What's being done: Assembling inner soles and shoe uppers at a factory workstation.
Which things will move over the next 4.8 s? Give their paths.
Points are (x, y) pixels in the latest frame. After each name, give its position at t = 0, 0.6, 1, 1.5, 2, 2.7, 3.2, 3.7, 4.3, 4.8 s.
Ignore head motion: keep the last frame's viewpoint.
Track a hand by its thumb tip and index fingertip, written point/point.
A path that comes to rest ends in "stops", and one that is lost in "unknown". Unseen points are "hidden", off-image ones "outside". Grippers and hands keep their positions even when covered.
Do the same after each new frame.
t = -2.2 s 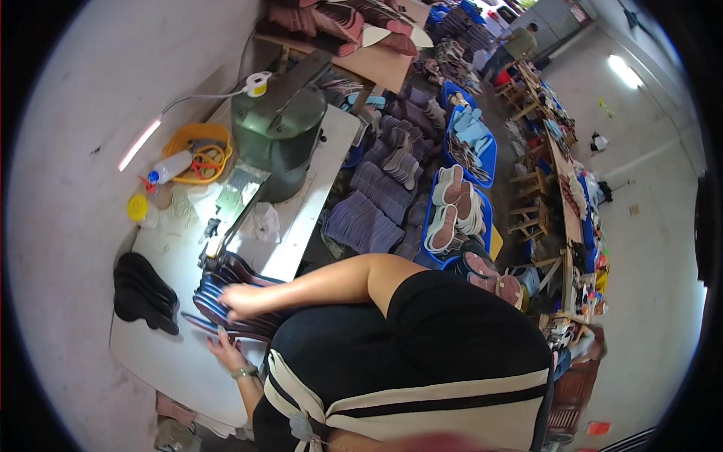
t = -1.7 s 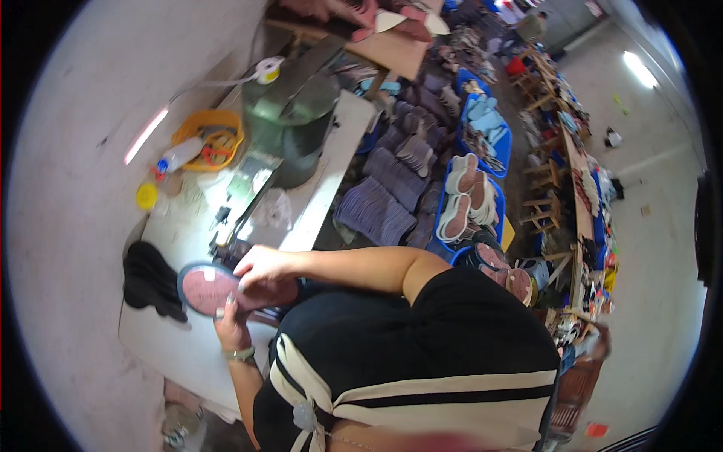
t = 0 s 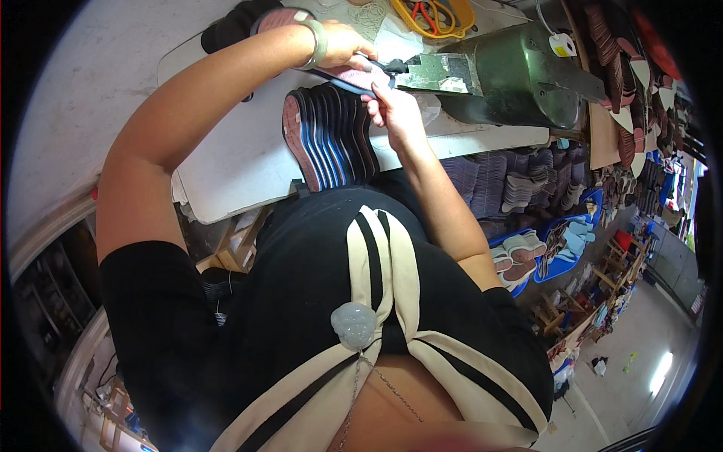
pink and black insole: (328, 54) (346, 134) (379, 111) (366, 78) (352, 73) (343, 107) (371, 101) (354, 83) (232, 52) (232, 52)
pink and black insole: (296, 136) (296, 136) (296, 136) (296, 136) (296, 136) (296, 136) (296, 136) (296, 136) (306, 142) (324, 133)
left hand: (368, 66)/(373, 57) (375, 80)/(373, 57) (375, 56)/(351, 47) (348, 24)/(329, 16) (365, 75)/(378, 57) (362, 77)/(348, 61) (368, 59)/(343, 51) (325, 55)/(317, 65) (297, 133)/(286, 131) (319, 125)/(326, 116)
right hand: (377, 84)/(366, 99) (384, 148)/(369, 146) (378, 160)/(366, 148) (369, 118)/(358, 121) (376, 89)/(366, 93) (386, 85)/(373, 100) (374, 127)/(365, 115) (364, 119)/(355, 103) (317, 149)/(325, 123) (339, 126)/(332, 119)

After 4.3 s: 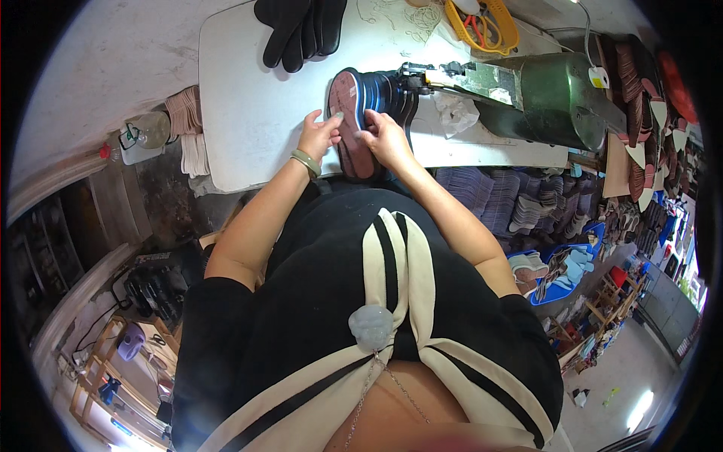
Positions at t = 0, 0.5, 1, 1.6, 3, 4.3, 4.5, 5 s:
pink and black insole: (350, 124) (383, 113) (424, 75) (432, 61) (438, 121) (408, 73) (404, 72) (395, 100)
left hand: (338, 116)/(324, 113) (372, 108)/(379, 101) (413, 69)/(402, 57) (437, 73)/(454, 48) (432, 64)/(413, 51) (419, 67)/(428, 53) (421, 67)/(422, 53) (418, 75)/(407, 54)
right hand: (358, 135)/(368, 111) (390, 113)/(384, 105) (414, 112)/(437, 77) (433, 97)/(415, 102) (429, 166)/(415, 159) (431, 87)/(417, 98) (435, 86)/(419, 98) (441, 85)/(425, 95)

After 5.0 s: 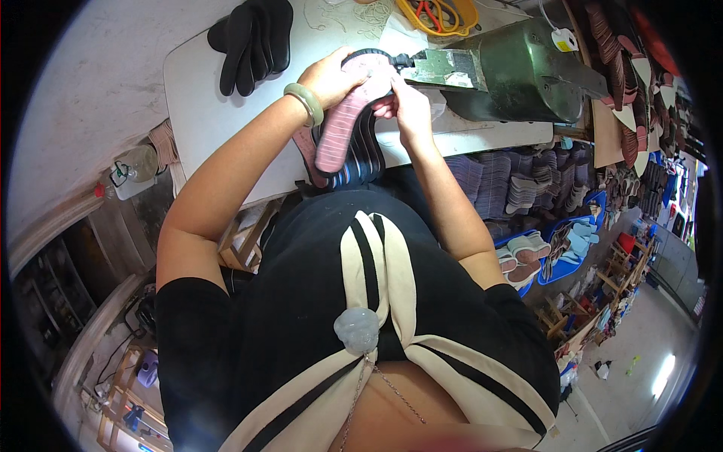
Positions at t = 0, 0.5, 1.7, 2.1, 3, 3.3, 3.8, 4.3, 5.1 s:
pink and black insole: (350, 104) (377, 94) (234, 45) stops
pink and black insole: (306, 147) (306, 147) (312, 119) (332, 98) (377, 61) (365, 51) (325, 86) (383, 121) (370, 72)
left hand: (365, 75)/(354, 55) (371, 59)/(345, 46) (318, 124)/(293, 108) (340, 101)/(345, 95) (391, 49)/(372, 11) (377, 62)/(382, 51) (376, 65)/(380, 54) (383, 69)/(369, 59) (351, 19)/(334, 12)
right hand: (393, 80)/(379, 93) (384, 119)/(374, 111) (321, 131)/(325, 123) (348, 127)/(365, 94) (386, 97)/(374, 100) (376, 81)/(362, 90) (392, 82)/(384, 99) (381, 172)/(368, 154) (373, 114)/(362, 116)

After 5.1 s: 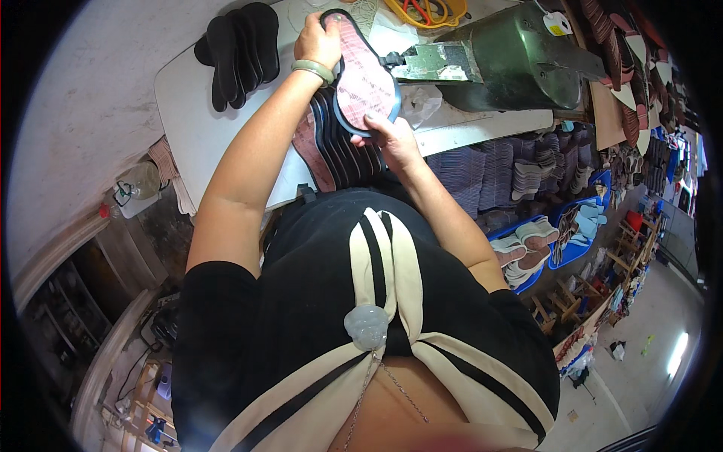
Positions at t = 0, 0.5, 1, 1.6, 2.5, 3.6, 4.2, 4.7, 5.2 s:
pink and black insole: (361, 75) (348, 69) (341, 77) (363, 116) (330, 86) (225, 33) stops
pink and black insole: (311, 153) (311, 153) (311, 153) (311, 153) (311, 153) (313, 126) (364, 73) (352, 55) (319, 95)
left hand: (338, 20)/(320, 14) (363, 68)/(376, 46) (352, 64)/(351, 48) (368, 76)/(341, 60) (313, 62)/(311, 74) (333, 109)/(338, 101) (356, 46)/(358, 52) (372, 66)/(372, 53) (369, 68)/(373, 53)
right hand: (369, 116)/(358, 118) (373, 84)/(361, 94) (380, 77)/(366, 90) (360, 133)/(354, 126) (360, 113)/(350, 100) (342, 142)/(357, 96) (405, 109)/(388, 111) (370, 82)/(357, 91) (386, 82)/(377, 97)

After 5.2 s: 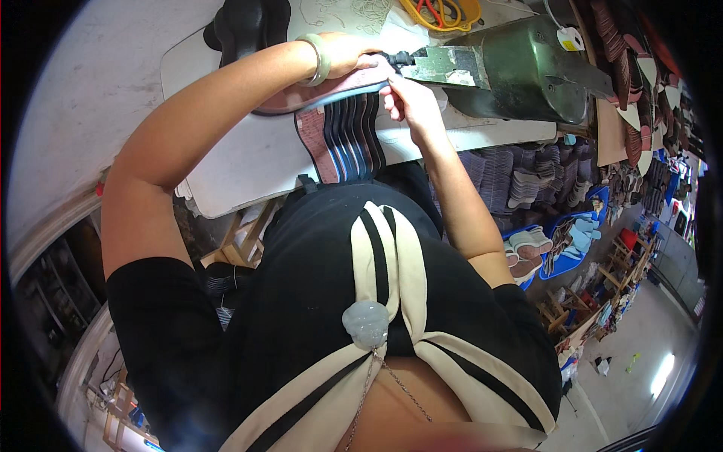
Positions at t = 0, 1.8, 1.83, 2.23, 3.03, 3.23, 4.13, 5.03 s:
pink and black insole: (325, 88) (353, 65) (352, 65) (344, 78) (376, 90) (377, 82) (248, 31) (248, 31)
pink and black insole: (316, 145) (316, 145) (316, 145) (316, 145) (316, 145) (316, 145) (293, 129) (375, 75)
left hand: (377, 65)/(383, 50) (365, 65)/(378, 46) (365, 65)/(377, 46) (360, 65)/(356, 45) (374, 53)/(344, 44) (374, 45)/(345, 37) (316, 110)/(280, 96) (366, 59)/(365, 58)
right hand: (393, 80)/(382, 94) (379, 83)/(369, 95) (381, 82)/(370, 94) (389, 71)/(376, 83) (382, 115)/(372, 107) (395, 111)/(386, 106) (317, 134)/(323, 112) (407, 102)/(419, 72)

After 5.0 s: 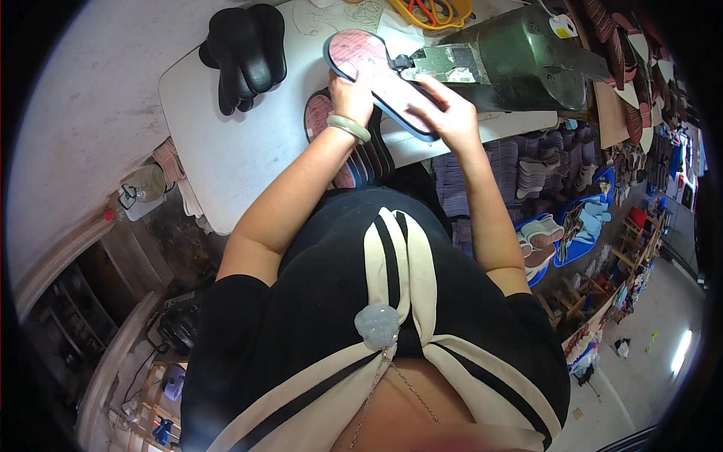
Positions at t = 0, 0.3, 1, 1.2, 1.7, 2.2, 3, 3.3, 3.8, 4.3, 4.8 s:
pink and black insole: (380, 82) (375, 68) (341, 61) (327, 78) (349, 133) (389, 112) (370, 71) (358, 72) (346, 84) (369, 114) (381, 94)
left hand: (365, 65)/(364, 64) (363, 36)/(339, 32) (379, 65)/(381, 56) (372, 67)/(380, 55) (372, 73)/(373, 53) (370, 53)/(348, 37) (368, 31)/outside (366, 73)/(378, 48) (361, 75)/(351, 52) (376, 81)/(348, 60) (374, 59)/(339, 51)
right hand: (411, 105)/(419, 73) (396, 114)/(381, 120) (384, 82)/(373, 97) (393, 83)/(382, 97) (396, 131)/(376, 137) (389, 158)/(379, 158) (378, 101)/(368, 104) (382, 84)/(372, 93) (386, 77)/(375, 93) (378, 115)/(373, 118) (395, 113)/(386, 106)

